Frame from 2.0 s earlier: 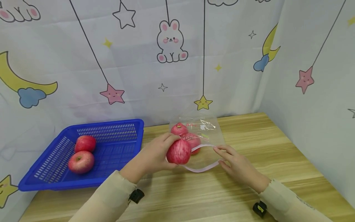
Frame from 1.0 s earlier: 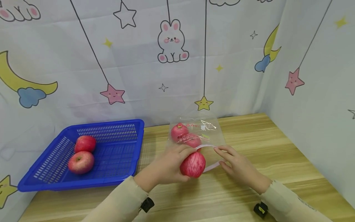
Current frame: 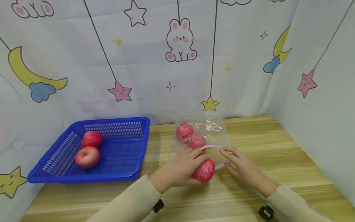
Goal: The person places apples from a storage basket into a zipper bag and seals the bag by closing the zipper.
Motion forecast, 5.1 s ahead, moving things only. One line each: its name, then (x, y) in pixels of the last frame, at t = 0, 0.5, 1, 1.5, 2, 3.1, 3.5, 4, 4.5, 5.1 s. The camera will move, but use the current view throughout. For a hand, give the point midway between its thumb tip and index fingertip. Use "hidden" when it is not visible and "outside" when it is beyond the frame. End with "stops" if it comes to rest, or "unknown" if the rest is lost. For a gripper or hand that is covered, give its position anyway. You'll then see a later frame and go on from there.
red striped apple: (204, 170) (206, 173) (206, 172) (208, 172) (209, 169) (204, 158) (204, 158) (205, 157) (206, 154) (207, 152)
left hand: (201, 169) (202, 173) (202, 171) (203, 168) (207, 164) (207, 158) (206, 157) (206, 158) (208, 156) (209, 153)

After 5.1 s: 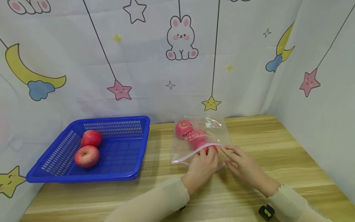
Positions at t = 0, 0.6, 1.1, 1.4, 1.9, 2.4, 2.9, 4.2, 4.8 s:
red striped apple: (207, 152) (206, 147) (206, 143) (206, 141) (206, 140) (205, 141) stops
left hand: (210, 153) (207, 154) (207, 154) (207, 153) (208, 156) (207, 158) (208, 157) (205, 169) (202, 167)

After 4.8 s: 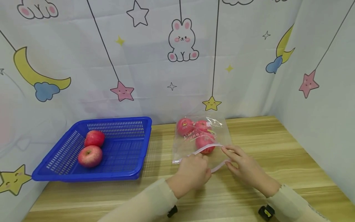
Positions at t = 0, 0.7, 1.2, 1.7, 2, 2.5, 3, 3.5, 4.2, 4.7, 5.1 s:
left hand: (203, 167) (196, 164) (190, 158) (183, 152) (179, 149) (171, 145) (163, 141) (155, 140) (148, 132) (141, 128) (136, 125)

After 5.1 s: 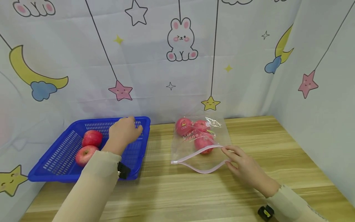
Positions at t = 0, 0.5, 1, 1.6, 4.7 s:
left hand: (135, 125) (129, 123) (121, 125) (100, 128) unknown

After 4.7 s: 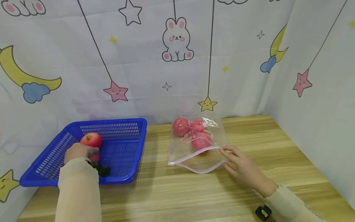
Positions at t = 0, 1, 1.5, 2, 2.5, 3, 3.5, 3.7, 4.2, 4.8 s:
red apple: hidden (92, 151) (94, 147) (97, 142) (100, 141) (104, 139) (110, 135) (112, 134) (117, 130) (123, 127)

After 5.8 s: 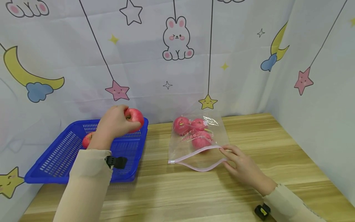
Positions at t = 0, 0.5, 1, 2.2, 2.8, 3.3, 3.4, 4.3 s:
red apple: (134, 120) (139, 119) (144, 119) (161, 123) (173, 132) (178, 140) (180, 142) (191, 153)
left hand: (130, 119) (135, 120) (140, 120) (160, 122) (170, 132) (177, 139) (178, 142) (189, 151)

